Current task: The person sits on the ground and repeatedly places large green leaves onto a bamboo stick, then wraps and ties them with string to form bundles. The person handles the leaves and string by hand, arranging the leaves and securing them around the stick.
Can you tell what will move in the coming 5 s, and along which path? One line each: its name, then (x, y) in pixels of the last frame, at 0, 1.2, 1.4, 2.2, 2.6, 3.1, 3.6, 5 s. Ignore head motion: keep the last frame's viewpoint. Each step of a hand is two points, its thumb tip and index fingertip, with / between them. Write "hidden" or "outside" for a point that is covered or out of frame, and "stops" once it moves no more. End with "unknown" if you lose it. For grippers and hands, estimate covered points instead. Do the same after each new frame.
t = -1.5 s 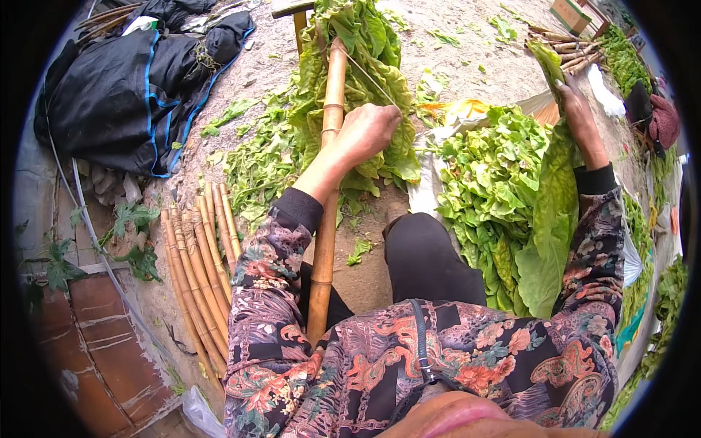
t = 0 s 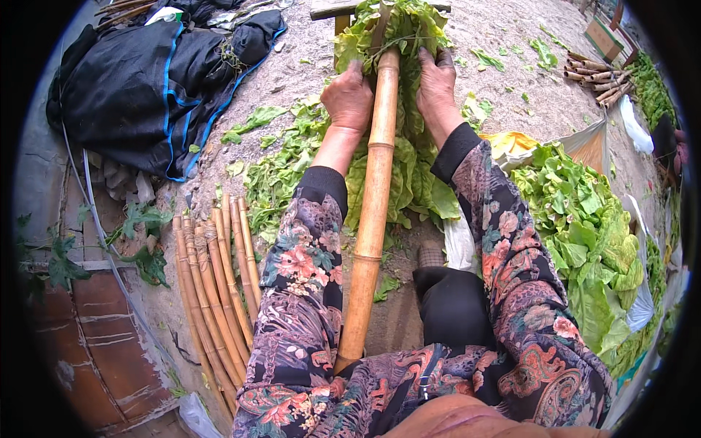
thin pale string: hidden (382, 107) (408, 125) (400, 119) (401, 121) (403, 119) (413, 115) (399, 134)
bunch of large green leaves: (411, 77) (492, 187) (492, 187) (492, 187) (492, 187) (492, 187) hidden hidden
bunch of large green leaves: hidden hidden hidden (627, 257) (634, 262) (635, 265) (491, 156) (411, 185)
left hand: (363, 77)/(360, 74) (382, 160)/(385, 149) (419, 172)/(416, 161) (407, 162)/(408, 156) (409, 164)/(410, 159) (410, 161)/(411, 155) (442, 195)/(433, 153) (397, 168)/(395, 172)
right hand: (419, 48)/(424, 40) (565, 195)/(565, 190) (616, 236)/(624, 211) (602, 237)/(604, 213) (607, 238)/(612, 223) (614, 227)/(615, 227) (519, 172)/(527, 168) (369, 107)/(365, 105)

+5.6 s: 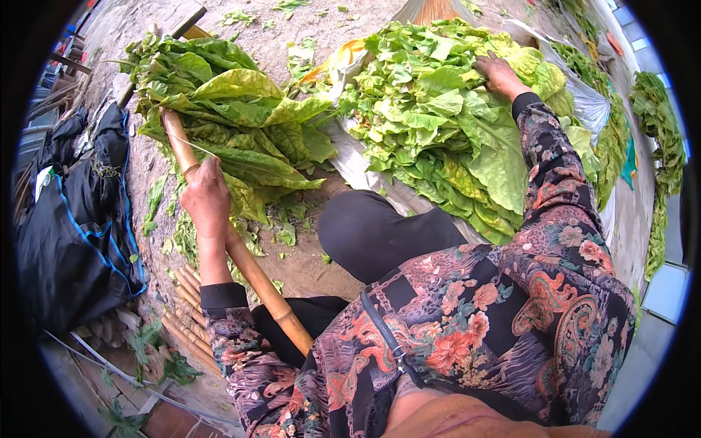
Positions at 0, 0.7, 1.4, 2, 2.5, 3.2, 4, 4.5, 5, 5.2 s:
thin pale string: (196, 148) (192, 147) (187, 137) (196, 134) hidden hidden hidden (176, 169) (244, 169) (244, 170)
bunch of large green leaves: (535, 70) (542, 69) (518, 130) (450, 120) (290, 178) (238, 112) (235, 104) (260, 120) stops
bunch of large green leaves: hidden hidden hidden hidden hidden hidden hidden (529, 167) (552, 116) (605, 171)
left hand: (216, 162)/(214, 162) (207, 161)/(206, 161) (209, 150)/(208, 158) (237, 140)/(217, 141) (201, 152)/(191, 148) (173, 129)/(174, 130) (185, 135)/(189, 130) (183, 196)/(189, 195) (290, 204)/(286, 203) (289, 201)/(286, 199)
right hand: (489, 79)/(475, 62) (500, 51)/(497, 48) (446, 112)/(453, 94) (438, 89)/(446, 59) (246, 180)/(233, 147) (201, 97)/(200, 84) (192, 109)/(193, 103) (383, 145)/(381, 130) (543, 89)/(537, 88) (597, 90)/(602, 80)

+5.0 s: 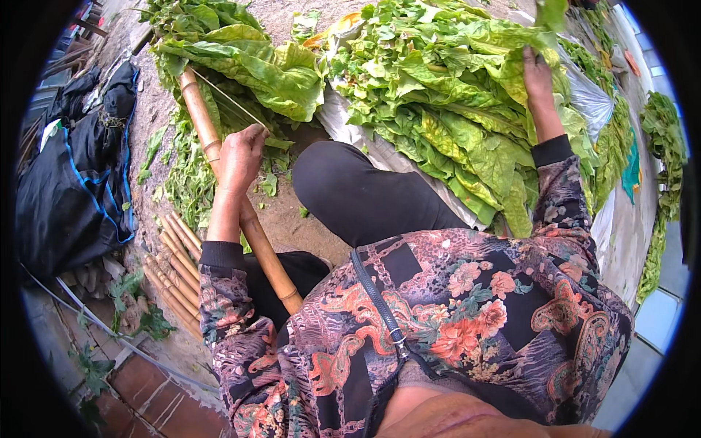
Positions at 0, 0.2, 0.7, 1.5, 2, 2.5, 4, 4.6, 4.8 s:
thin pale string: (229, 100) (229, 101) (229, 95) (189, 94) (147, 96) (176, 139) (218, 66) (238, 86) (235, 91)
bunch of large green leaves: (537, 71) (596, 126) (506, 128) (300, 118) (299, 93) (294, 105) (281, 142) (302, 130) (302, 130)
small torn leaf piece: hidden hidden hidden (254, 117) (169, 124) (201, 235) (280, 80) hidden hidden
left hand: (265, 133)/(264, 134) (265, 131)/(264, 131) (266, 125)/(266, 127) (255, 110)/(242, 85) (181, 137)/(180, 118) (205, 223)/(192, 203) (254, 94)/(254, 84) (256, 138)/(260, 124) (254, 134)/(259, 121)
right hand: (526, 45)/(525, 49) (575, 35)/(585, 32) (445, 108)/(440, 99) (303, 71)/(296, 66) (304, 83)/(294, 71) (296, 94)/(295, 90) (267, 114)/(261, 108) (525, 59)/(520, 45) (517, 63)/(514, 51)

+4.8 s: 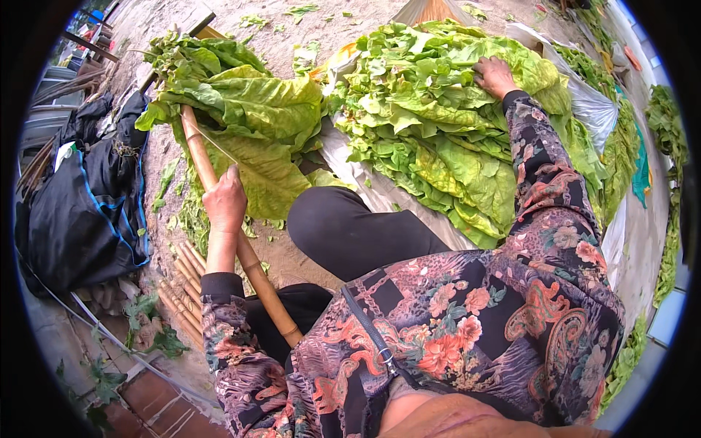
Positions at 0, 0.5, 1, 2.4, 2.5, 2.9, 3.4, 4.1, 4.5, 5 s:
thin pale string: (214, 143) (218, 141) (218, 140) (182, 157) (191, 161) (217, 154) (220, 155) (222, 145) (234, 160) (243, 150)
bunch of large green leaves: (526, 71) (515, 70) (518, 103) (251, 92) stops
bunch of large green leaves: hidden hidden hidden hidden (532, 56) (564, 66) (551, 99) (441, 94) (312, 140) (318, 132)
left hand: (233, 177)/(235, 166) (234, 175)/(236, 165) (234, 168)/(234, 160) (187, 196)/(195, 191) (210, 198)/(217, 191) (245, 188)/(248, 180) (245, 190)/(248, 182) (256, 179)/(256, 174) (249, 218)/(251, 215) (187, 107)/(189, 105)
right hand: (478, 74)/(474, 62) (468, 66)/(467, 55) (470, 103)/(463, 93) (370, 58)/(366, 46) (465, 41)/(458, 30) (535, 32)/(536, 26) (488, 58)/(480, 53) (398, 35)/(391, 6) (255, 138)/(251, 129) (235, 100)/(237, 98)

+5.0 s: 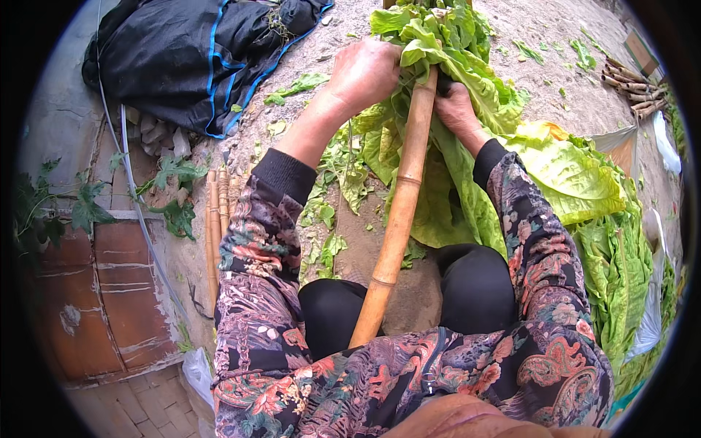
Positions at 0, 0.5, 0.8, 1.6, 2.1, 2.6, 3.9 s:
thin pale string: (413, 135) (434, 137) (439, 142) (425, 133) (432, 131) (437, 127) hidden
bunch of large green leaves: (460, 164) (459, 189) (459, 189) (459, 189) (459, 189) (459, 189) hidden
bunch of large green leaves: hidden (628, 283) (630, 307) (637, 302) (633, 276) (647, 273) (523, 212)
left hand: (398, 69)/(397, 68) (437, 186)/(439, 178) (443, 191)/(447, 185) (427, 182)/(430, 175) (437, 178)/(441, 173) (446, 170)/(448, 164) (452, 162)/(435, 118)
right hand: (421, 92)/(421, 91) (465, 153)/(468, 137) (618, 245)/(621, 239) (640, 261)/(641, 254) (621, 237)/(630, 231) (653, 245)/(654, 234) (532, 140)/(521, 81)

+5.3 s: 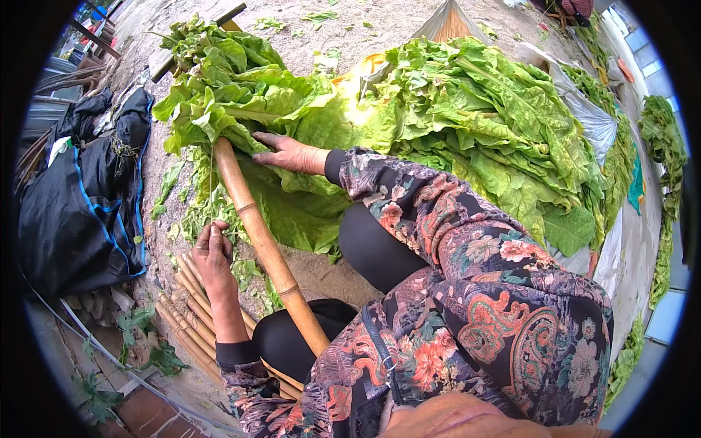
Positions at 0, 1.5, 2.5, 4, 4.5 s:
thin pale string: (211, 186) (242, 185) (245, 170) (236, 166) (265, 182)
bunch of large green leaves: (296, 126) (302, 139) hidden hidden hidden
bunch of large green leaves: hidden (483, 56) (348, 167) (303, 203) (228, 197)
left hand: (219, 219)/(229, 218) (260, 215)/(259, 202) (263, 198)/(262, 192) (257, 181)/(260, 181) (298, 214)/(297, 194)
right hand: (257, 156)/(257, 129) (479, 51)/(477, 52) (369, 142)/(360, 134) (234, 146)/(229, 142) (257, 195)/(252, 180)

